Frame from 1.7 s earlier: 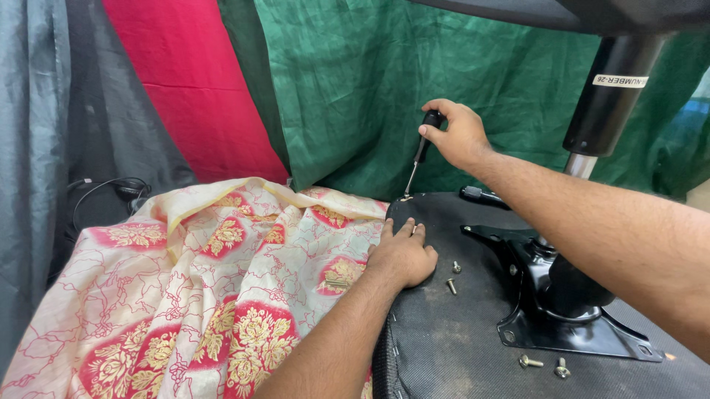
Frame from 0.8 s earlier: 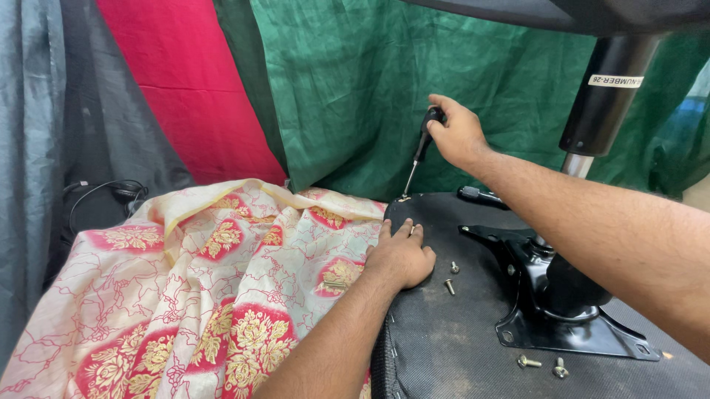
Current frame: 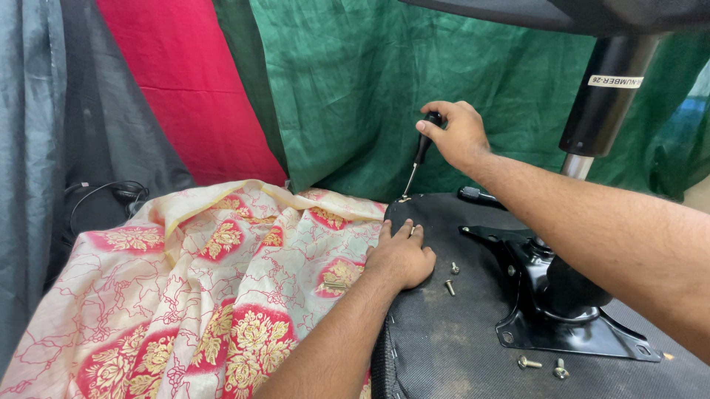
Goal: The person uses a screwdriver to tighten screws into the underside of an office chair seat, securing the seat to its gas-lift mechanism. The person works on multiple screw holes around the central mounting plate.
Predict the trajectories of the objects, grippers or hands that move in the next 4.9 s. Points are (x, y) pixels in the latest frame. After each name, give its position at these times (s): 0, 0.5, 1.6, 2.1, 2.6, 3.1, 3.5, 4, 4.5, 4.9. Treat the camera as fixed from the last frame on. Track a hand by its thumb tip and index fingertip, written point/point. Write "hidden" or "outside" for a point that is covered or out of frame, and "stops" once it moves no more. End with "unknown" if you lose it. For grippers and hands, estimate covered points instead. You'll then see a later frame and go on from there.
right hand: (423, 128)/(427, 110) (423, 126)/(427, 110) (422, 124)/(426, 107) (420, 127)/(429, 110) (422, 126)/(426, 103) (423, 124)/(429, 107) (423, 121)/(427, 102) (422, 123)/(427, 105) (423, 125)/(426, 103) (429, 115)/(433, 93)

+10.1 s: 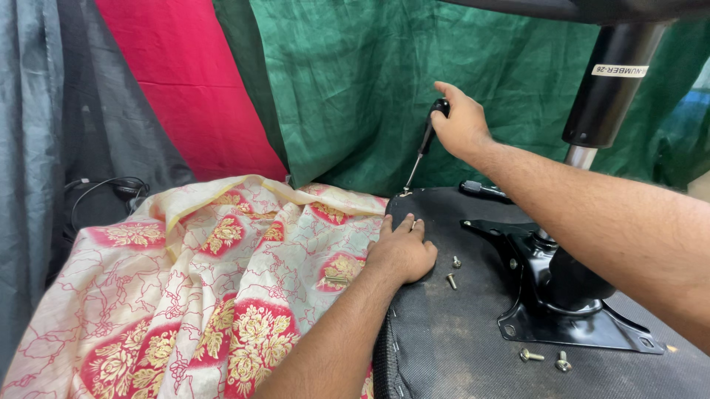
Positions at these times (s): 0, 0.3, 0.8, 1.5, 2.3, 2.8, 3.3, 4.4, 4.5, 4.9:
black-handled screwdriver: (427, 141) (437, 135) (449, 162) (450, 187) (451, 198) stops
left hand: (426, 243)/(417, 220) (425, 241)/(416, 227) (391, 187)/(396, 178) (401, 184)/(406, 181) (411, 187)/(408, 183) (409, 191)/(406, 188) (410, 191)/(407, 189) (410, 196)/(411, 188) stops
right hand: (433, 112)/(438, 80) (435, 114)/(439, 85) (432, 123)/(438, 114) (428, 153)/(430, 145) (431, 166)/(432, 156) stops

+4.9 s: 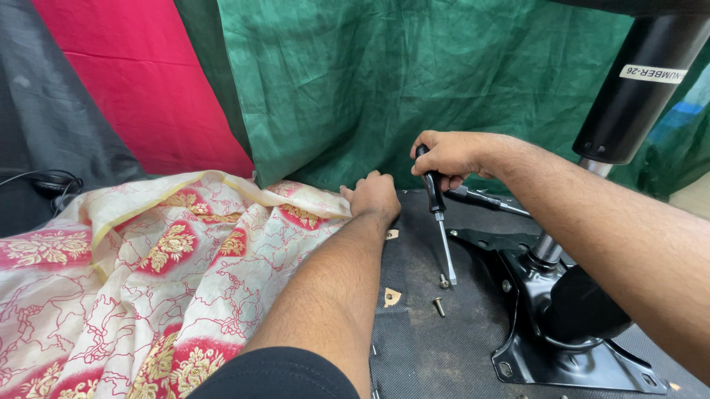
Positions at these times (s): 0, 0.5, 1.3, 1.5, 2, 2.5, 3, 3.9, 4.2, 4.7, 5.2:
black-handled screwdriver: (437, 208) (436, 209) (436, 208) (436, 207) (436, 207) (439, 193) (461, 160) outside outside outside outside
left hand: (389, 200)/(391, 189) (387, 199)/(390, 190) (398, 195)/(388, 186) (383, 194)/(389, 190) (385, 193)/(390, 187) (409, 208)/(415, 205) (445, 267)/(447, 252) (455, 262)/(434, 253) (453, 263)/(432, 253) (451, 268)/(431, 256) (450, 271)/(429, 257)
right hand: (415, 171)/(416, 158) (415, 172)/(416, 159) (416, 170)/(417, 157) (415, 170)/(416, 158) (415, 169)/(415, 157) (421, 159)/(422, 144) (453, 120)/(463, 93) outside outside outside outside

